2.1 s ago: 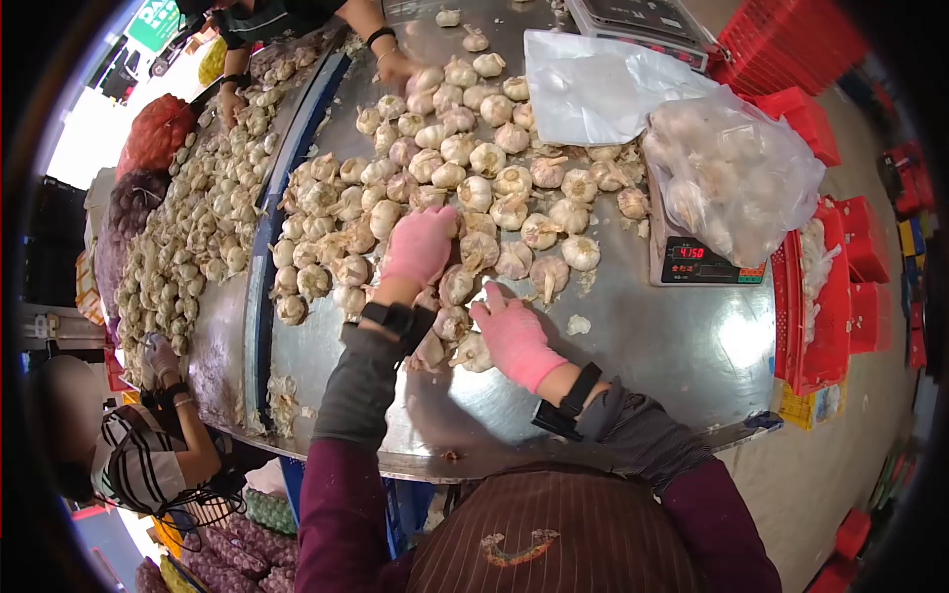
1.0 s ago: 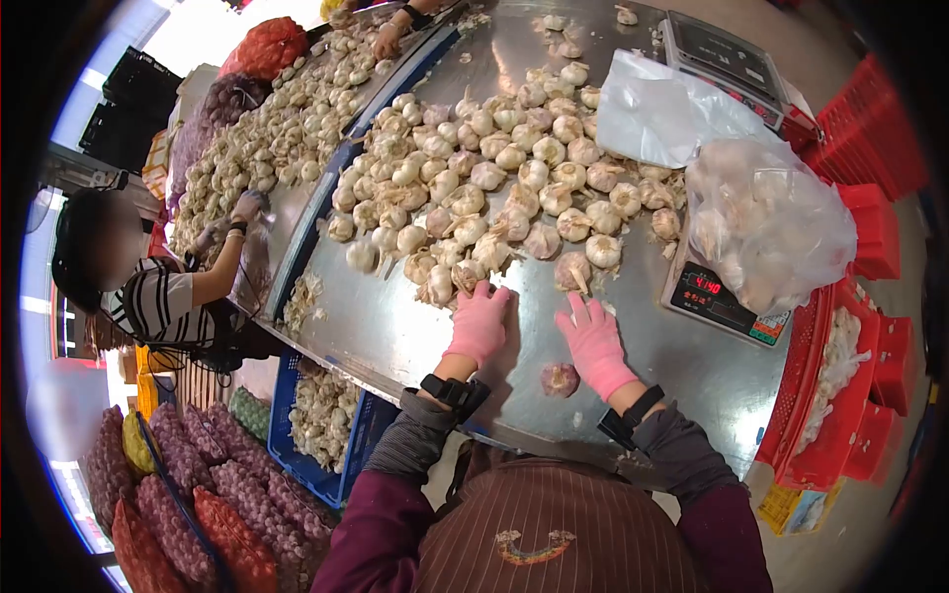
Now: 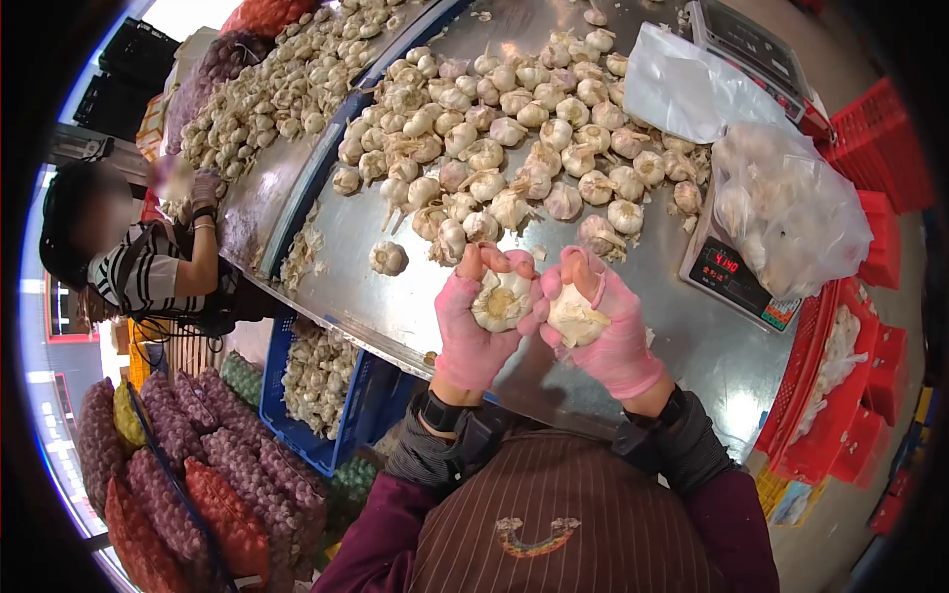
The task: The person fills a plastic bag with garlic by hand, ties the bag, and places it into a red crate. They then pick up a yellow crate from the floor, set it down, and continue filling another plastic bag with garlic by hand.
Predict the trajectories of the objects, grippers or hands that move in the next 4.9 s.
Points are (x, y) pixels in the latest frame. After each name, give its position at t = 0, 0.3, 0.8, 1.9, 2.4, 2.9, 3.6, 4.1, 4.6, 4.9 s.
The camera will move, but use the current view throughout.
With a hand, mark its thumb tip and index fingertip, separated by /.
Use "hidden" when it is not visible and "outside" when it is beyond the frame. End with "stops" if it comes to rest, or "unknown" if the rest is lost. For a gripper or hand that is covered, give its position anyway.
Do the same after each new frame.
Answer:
clear plastic bag of garlic: (786, 208) (786, 208) (786, 208) (786, 208) (786, 208) (786, 208) (786, 208) (789, 216) (792, 186) (830, 179)
white garlic bulb: (501, 299) (563, 299) (886, 240) hidden hidden hidden hidden hidden hidden hidden
white garlic bulb: (577, 314) (648, 323) (882, 244) hidden hidden hidden hidden hidden hidden hidden
white garlic bulb: hidden hidden hidden hidden (670, 270) (685, 288) (868, 252) hidden hidden hidden
white garlic bulb: hidden hidden hidden hidden hidden (599, 299) (863, 238) hidden hidden hidden
left hand: (461, 250)/(500, 266) (575, 247)/(590, 270) (889, 256)/(893, 230) (633, 226)/(638, 215) (599, 267)/(609, 245) (597, 315)/(600, 288) (873, 230)/(868, 220) (814, 228)/(830, 198) (792, 72)/(775, 56) (816, 76)/(812, 67)
right hand: (587, 254)/(568, 272) (660, 274)/(645, 280) (900, 247)/(891, 234) (726, 245)/(724, 232) (675, 257)/(663, 248) (692, 272)/(680, 264) (881, 244)/(867, 227) (832, 210)/(831, 196) (876, 176)/(870, 178) unknown

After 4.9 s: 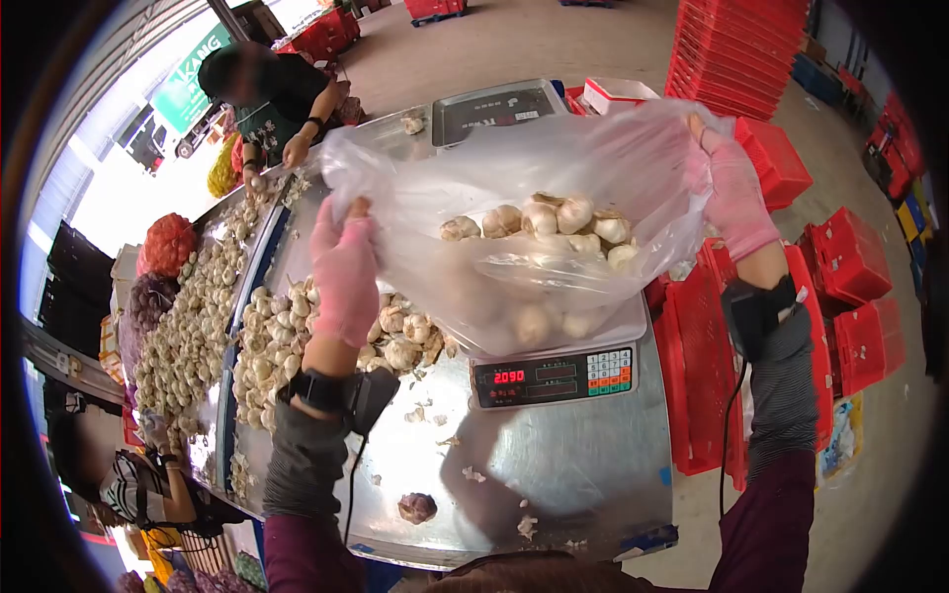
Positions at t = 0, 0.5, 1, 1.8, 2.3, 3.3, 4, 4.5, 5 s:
clear plastic bag of garlic: (526, 237) (546, 251) (557, 254) (566, 250) (566, 250) (566, 250) (566, 250) (540, 259) (490, 483)
white garlic bulb: hidden hidden hidden (401, 360) (432, 333) hidden hidden hidden hidden
left hand: (365, 202)/(367, 190) (395, 229)/(395, 210) (432, 225)/(424, 209) (400, 366)/(398, 351) (378, 384)/(390, 390) (427, 522)/(420, 504) (570, 257)/(580, 199) (415, 271)/(423, 266) (374, 461)/(370, 447)
right hand: (690, 117)/(681, 123) (684, 157)/(674, 166) (645, 171)/(643, 166) (403, 363)/(406, 340) (424, 352)/(426, 300) (768, 285)/(769, 271) (646, 141)/(659, 110) (655, 199)/(648, 207) (607, 471)/(593, 473)

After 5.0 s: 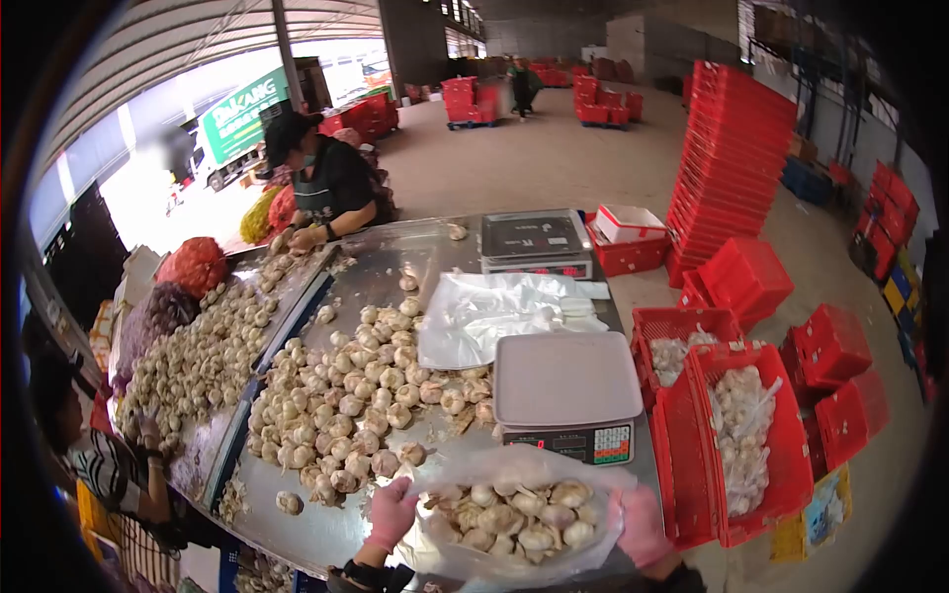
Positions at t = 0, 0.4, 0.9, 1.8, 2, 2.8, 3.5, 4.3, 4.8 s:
clear plastic bag of garlic: (519, 516) (501, 527) (486, 538) (542, 533) (545, 525) (549, 527) (476, 548) (484, 536) (470, 536)
left hand: (414, 495)/(411, 483) (407, 495)/(412, 497) (414, 521)/(413, 523) (486, 535)/(488, 516) (594, 557)/(599, 536) (480, 539)/(468, 515) (377, 542)/(378, 539) (547, 544)/(547, 521) (369, 525)/(369, 520)
right hand: (619, 493)/(607, 497) (615, 495)/(594, 494) (541, 531)/(529, 521) (641, 501)/(628, 500) (635, 493)/(622, 489) (646, 493)/(627, 493) (582, 493)/(549, 491) (592, 509)/(566, 506) (478, 535)/(468, 505)

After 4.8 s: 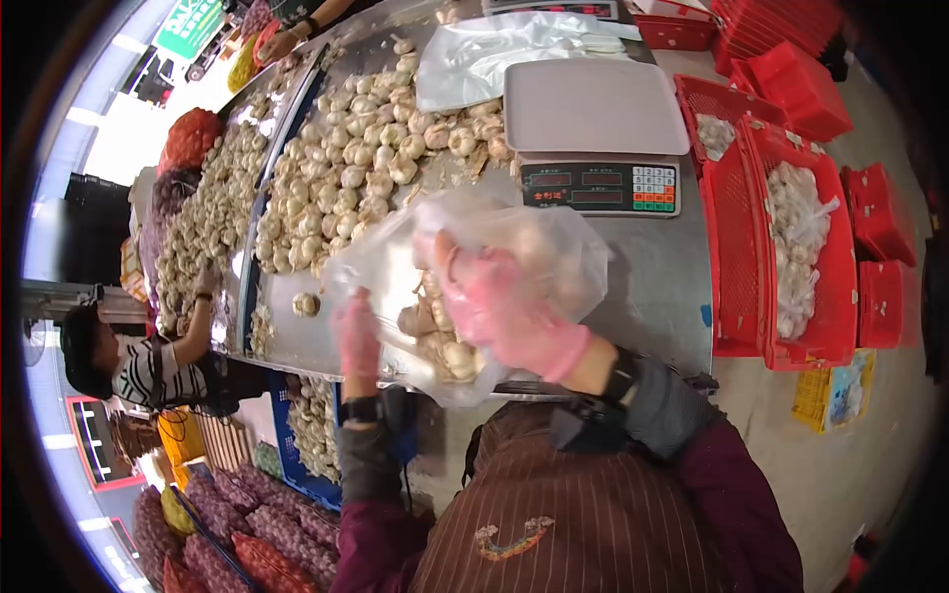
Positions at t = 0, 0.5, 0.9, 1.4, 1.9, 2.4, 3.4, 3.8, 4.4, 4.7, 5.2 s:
clear plastic bag of garlic: (474, 289) (544, 297) (550, 286) (548, 291) (548, 267) (486, 282) (525, 300) (512, 297) (441, 281) (567, 312) (543, 292)
left hand: (369, 298)/(370, 292) (397, 283)/(390, 258) (626, 328)/(627, 307) (529, 296)/(531, 258) (420, 240)/(420, 222) (369, 319)/(367, 309) (429, 311)/(405, 285) (357, 262)/(342, 241) (290, 287)/(294, 280) (449, 231)/(457, 154) (599, 307)/(610, 272)
right hand: (464, 271)/(444, 223) (666, 270)/(648, 266) (676, 268)/(661, 265) (661, 265)/(646, 265) (696, 235)/(667, 233) (623, 196)/(580, 191) (657, 252)/(627, 251) (652, 241)/(621, 237) (479, 220)/(446, 228) (662, 265)/(638, 259) (652, 270)/(638, 261)

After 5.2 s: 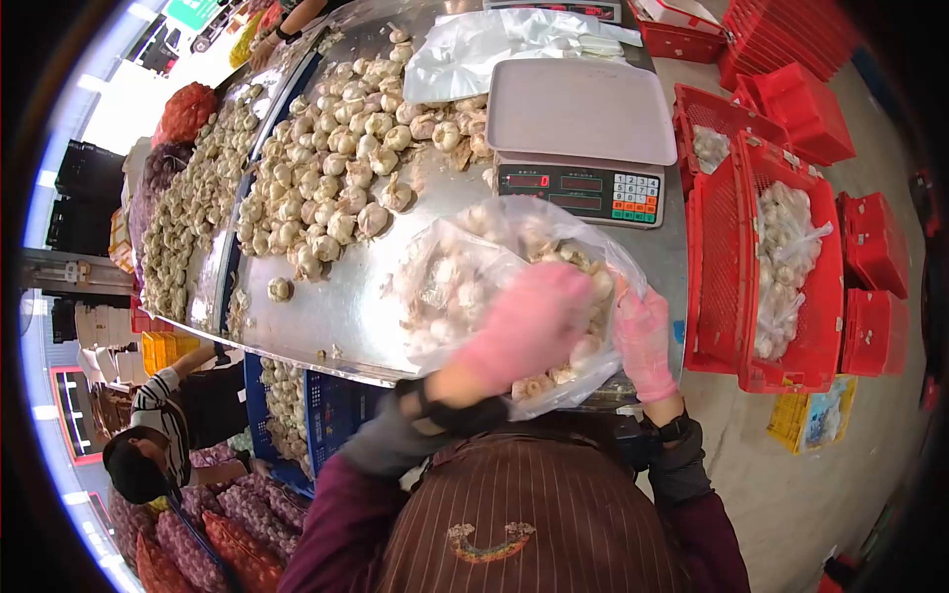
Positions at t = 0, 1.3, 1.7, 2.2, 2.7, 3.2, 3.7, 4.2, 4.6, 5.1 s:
clear plastic bag of garlic: (504, 296) (452, 287) (467, 301) (498, 290) (440, 275) (494, 289) (521, 293) (484, 278) (483, 286) (456, 288)
left hand: (558, 317)/(572, 283) (342, 324)/(338, 302) (432, 316)/(429, 288) (526, 331)/(531, 300) (319, 266)/(330, 259) (327, 253)/(328, 229) (533, 359)/(534, 340) (516, 300)/(519, 265) (431, 287)/(420, 265) (467, 442)/(454, 439)
right hand: (619, 283)/(606, 272) (518, 213)/(475, 214) (570, 215)/(531, 207) (626, 248)/(593, 244) (377, 240)/(359, 218) (624, 270)/(608, 266) (644, 261)/(629, 254) (624, 271)/(606, 264) (612, 287)/(596, 279) (442, 393)/(426, 364)

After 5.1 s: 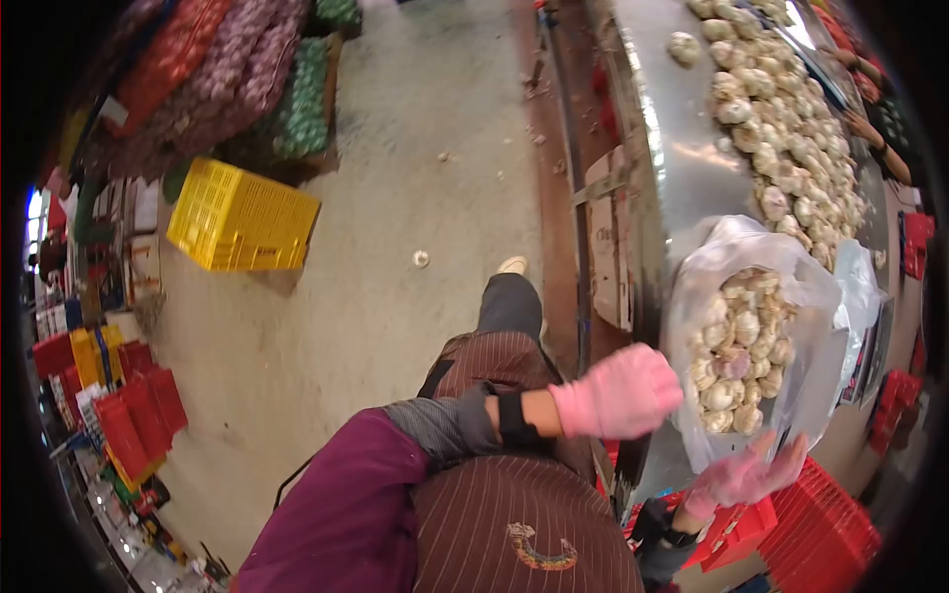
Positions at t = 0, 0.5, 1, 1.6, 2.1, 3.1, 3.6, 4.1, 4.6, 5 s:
clear plastic bag of garlic: (746, 344) (746, 344) (746, 344) (746, 344) (746, 344) (746, 344) (746, 344) (746, 344) (746, 361) (794, 343)
yellow plastic crate: (242, 216) (242, 216) (235, 223) (257, 225) (339, 144) (432, 161) (456, 96) stops
white garlic bulb: (421, 258) (421, 258) (421, 258) (444, 271) hidden hidden hidden (500, 234) hidden hidden
left hand: (658, 416)/(662, 401) (247, 313)/(241, 307) (198, 252)/(202, 249) (212, 261)/(211, 259) (355, 197)/(348, 185) (399, 209)/(408, 211) (456, 150)/(460, 154) (550, 270)/(590, 245) (770, 261)/(785, 233) (810, 217)/(814, 222)
right hand: (772, 437)/(805, 434) (465, 311)/(468, 304) (414, 265)/(420, 270) (410, 252)/(427, 256) (495, 312)/(517, 317) (453, 438)/(467, 448) (470, 322)/(484, 330) (595, 274)/(568, 268) (729, 448)/(731, 445) (807, 421)/(817, 410)

